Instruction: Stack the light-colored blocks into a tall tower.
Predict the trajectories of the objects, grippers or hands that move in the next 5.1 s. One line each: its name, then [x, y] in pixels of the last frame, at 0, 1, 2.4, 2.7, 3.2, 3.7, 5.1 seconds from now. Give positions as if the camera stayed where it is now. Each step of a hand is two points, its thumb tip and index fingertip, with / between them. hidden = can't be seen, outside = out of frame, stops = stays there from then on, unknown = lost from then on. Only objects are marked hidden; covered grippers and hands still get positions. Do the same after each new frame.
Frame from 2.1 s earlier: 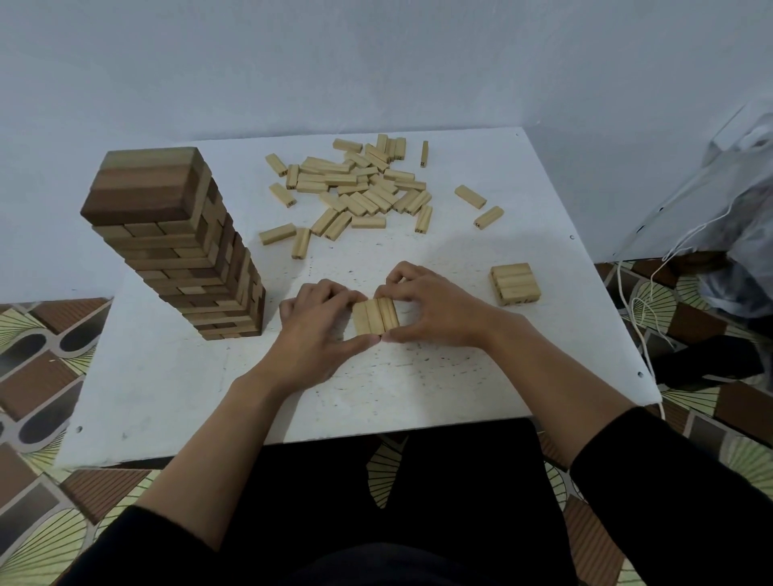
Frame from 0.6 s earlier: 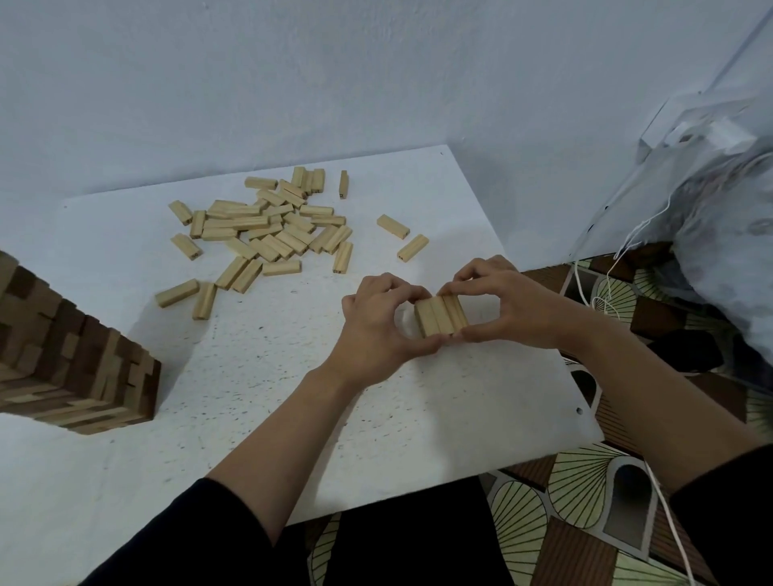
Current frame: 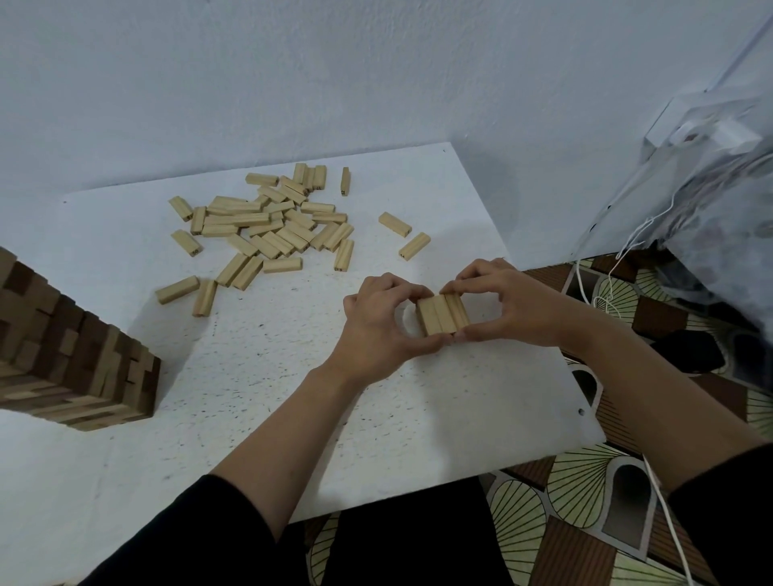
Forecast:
light wooden block: [344, 255] [344, 255] [344, 255] [344, 255] [344, 255] [334, 272] [244, 375]
light wooden block: [414, 245] [414, 245] [414, 245] [414, 245] [414, 245] [408, 255] [263, 374]
left hand: [451, 335]/[432, 295] [456, 337]/[434, 295] [447, 338]/[430, 294] [447, 340]/[429, 292] [413, 308]/[401, 279] [345, 315]/[344, 284] [234, 429]/[248, 399]
right hand: [454, 334]/[437, 290] [456, 337]/[435, 289] [461, 337]/[447, 290] [457, 339]/[447, 290] [448, 293]/[446, 286] [408, 265]/[413, 273] [286, 301]/[285, 281]

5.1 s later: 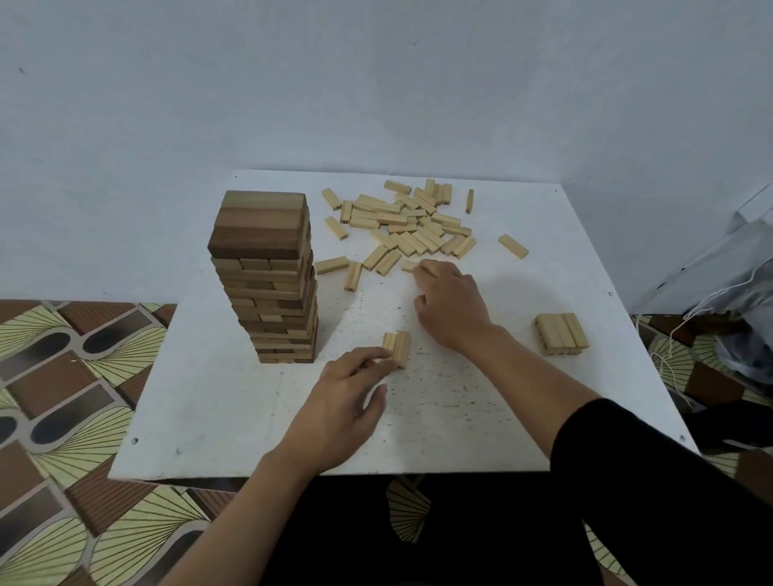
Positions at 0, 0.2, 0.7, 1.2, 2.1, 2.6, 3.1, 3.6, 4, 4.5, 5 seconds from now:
light wooden block: [388, 346] [387, 344] [389, 346] [386, 353] [418, 348] [413, 346] stops
light wooden block: [402, 348] [400, 348] [401, 348] [401, 348] [416, 359] stops
light wooden block: [415, 266] [428, 301] [414, 347] [412, 348] [414, 369] stops
left hand: [384, 387]/[397, 365] [381, 388]/[395, 363] [384, 388]/[396, 361] [404, 380]/[392, 341] [404, 381]/[422, 333] [400, 381]/[384, 339] stops
right hand: [424, 292]/[419, 276] [433, 325]/[429, 300] [415, 366]/[410, 354] [419, 356]/[411, 327] [425, 378]/[443, 341] [429, 383]/[439, 335] [432, 377]/[432, 337] stops

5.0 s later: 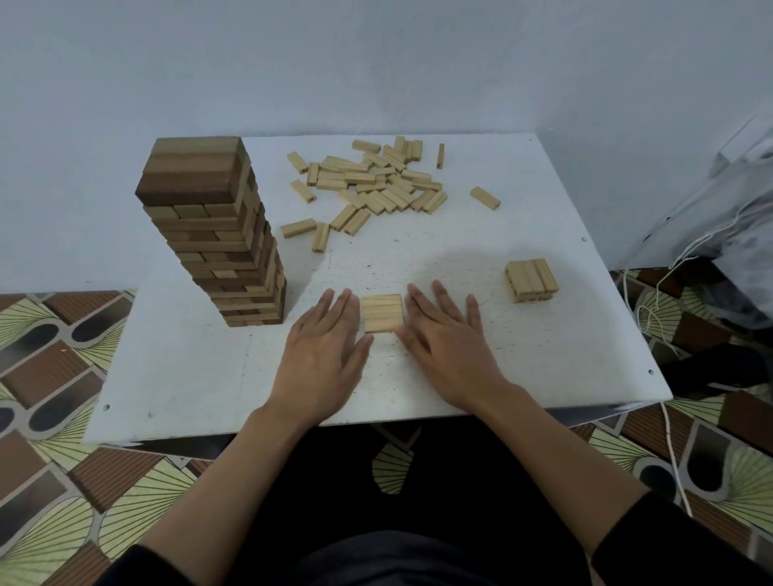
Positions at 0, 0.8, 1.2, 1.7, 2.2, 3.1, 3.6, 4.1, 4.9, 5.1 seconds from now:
light wooden block: [380, 300] [383, 301] [384, 302] [443, 275] [532, 256] stops
light wooden block: [382, 313] [383, 312] [384, 313] [445, 287] [535, 266] stops
light wooden block: [383, 325] [383, 324] [384, 325] [447, 299] [539, 278] stops
left hand: [368, 333]/[354, 296] [377, 331]/[370, 293] [378, 331]/[369, 300] [442, 304]/[430, 274] [531, 283]/[518, 247] [531, 291]/[517, 256] [538, 291]/[518, 243] [511, 285]/[496, 259] [520, 293]/[506, 270] [524, 294]/[505, 267]
right hand: [399, 326]/[406, 290] [387, 326]/[388, 286] [390, 326]/[392, 290] [452, 303]/[451, 271] [543, 282]/[534, 250] [549, 287]/[534, 254] [551, 290]/[541, 239] [568, 283]/[561, 263] [563, 306]/[556, 287] [563, 303]/[558, 284]

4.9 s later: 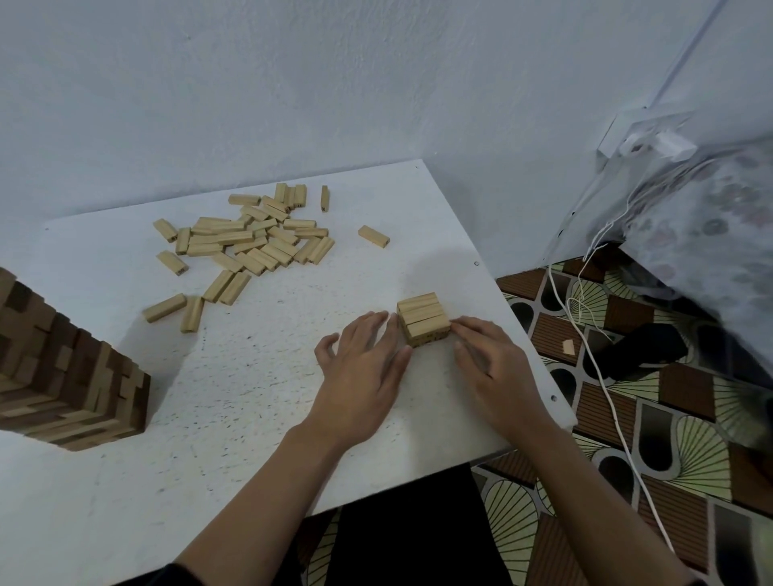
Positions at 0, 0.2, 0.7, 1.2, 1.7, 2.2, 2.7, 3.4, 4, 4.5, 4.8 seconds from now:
light wooden block: [192, 314] [192, 314] [192, 314] [192, 314] [192, 314] [192, 314] [192, 314] [206, 324] [231, 356] stops
light wooden block: [234, 288] [234, 288] [234, 288] [234, 288] [234, 288] [234, 288] [234, 288] [234, 288] [236, 287] [260, 344] [239, 359]
left hand: [404, 346]/[397, 315] [407, 346]/[394, 313] [413, 333]/[398, 305] [414, 334]/[396, 303] [411, 336]/[397, 305] [410, 343]/[395, 310] [268, 332]/[265, 310] [246, 369]/[226, 337] [233, 390]/[226, 347] [213, 386]/[219, 347] [226, 387]/[227, 351]
right hand: [458, 344]/[451, 324] [457, 341]/[452, 320] [456, 338]/[452, 321] [454, 338]/[451, 319] [451, 333]/[450, 319] [452, 331]/[449, 322] [460, 335]/[456, 331] [319, 378]/[319, 382] [241, 317]/[219, 291] [278, 372]/[243, 362] [252, 341]/[213, 322]

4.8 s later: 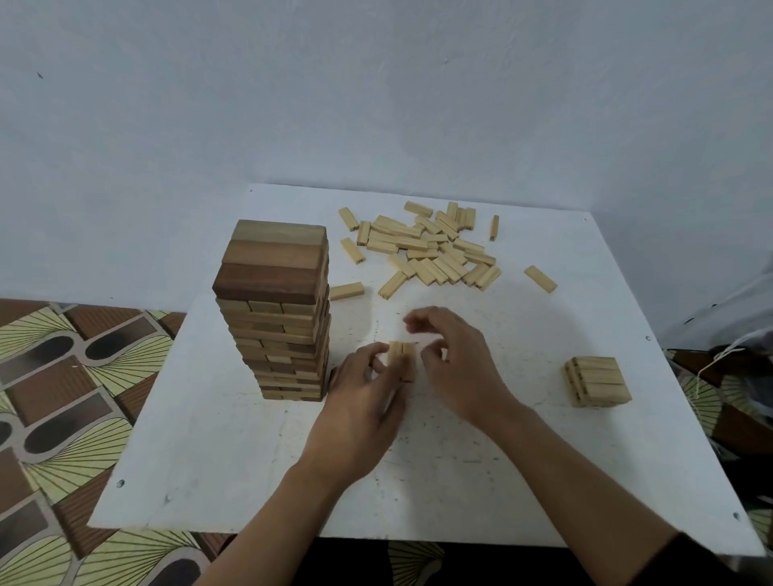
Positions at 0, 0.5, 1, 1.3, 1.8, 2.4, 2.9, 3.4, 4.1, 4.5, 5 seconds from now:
light wooden block: [395, 355] [392, 358] [389, 360] [396, 360] [392, 361] [414, 381] [422, 395] [433, 398] [612, 375] [598, 373] [593, 373]
light wooden block: [408, 360] [406, 360] [404, 361] [408, 359] [407, 364] [425, 378] [434, 394] [444, 398] [622, 374] [608, 373] [605, 373]
light wooden block: [393, 284] [400, 299] [436, 351] [420, 362] [422, 363] [438, 377] [447, 393] [458, 398] [637, 375] [622, 374] [621, 374]
left hand: [403, 385]/[409, 352] [400, 390]/[411, 359] [397, 388]/[406, 359] [404, 391]/[413, 359] [402, 393]/[413, 359] [423, 398]/[419, 356] [434, 417]/[429, 364] [450, 425]/[444, 382] [640, 403]/[615, 351] [629, 396]/[602, 351] [621, 397]/[601, 356]
right hand: [431, 349]/[405, 322] [404, 328]/[394, 305] [462, 376]/[435, 366] [447, 391]/[418, 370] [418, 381]/[422, 325] [423, 400]/[425, 364] [435, 420]/[434, 363] [444, 420]/[440, 377] [625, 399]/[610, 349] [615, 395]/[597, 348] [610, 395]/[594, 347]

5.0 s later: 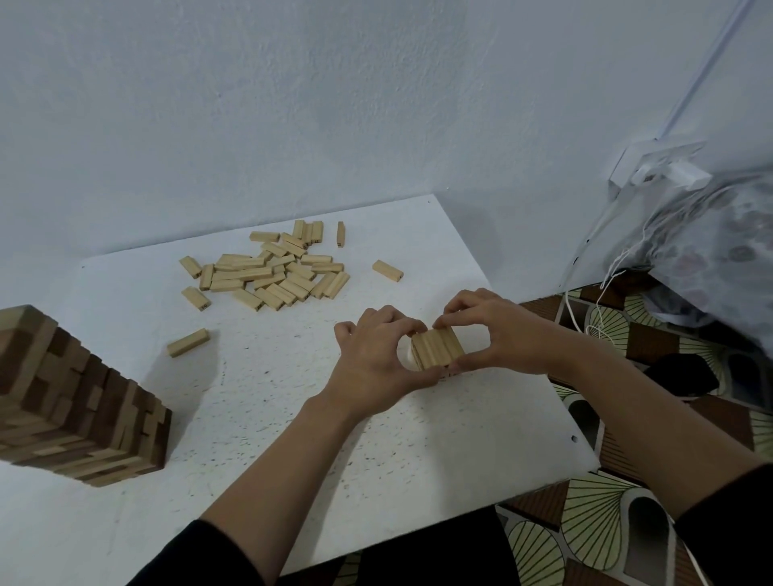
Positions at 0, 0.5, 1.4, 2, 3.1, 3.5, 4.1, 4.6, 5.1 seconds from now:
light wooden block: [248, 298] [248, 298] [248, 298] [244, 307] [251, 425] [255, 431] stops
light wooden block: [269, 298] [269, 298] [269, 298] [268, 311] [267, 437] [271, 435] stops
light wooden block: [283, 294] [283, 294] [283, 294] [280, 293] [286, 419] stops
left hand: [449, 366]/[430, 332] [449, 365]/[429, 328] [279, 324]/[273, 305] [272, 334]/[272, 313] [248, 480]/[261, 444] [261, 465]/[243, 395] [262, 462]/[258, 415] [269, 463]/[253, 404] [218, 468]/[219, 411]
right hand: [445, 366]/[428, 325] [444, 370]/[426, 323] [345, 331]/[342, 318] [292, 314]/[278, 293] [286, 451]/[261, 440] [266, 473]/[268, 390] [263, 463]/[261, 430] [263, 458]/[261, 398] [228, 450]/[273, 369]

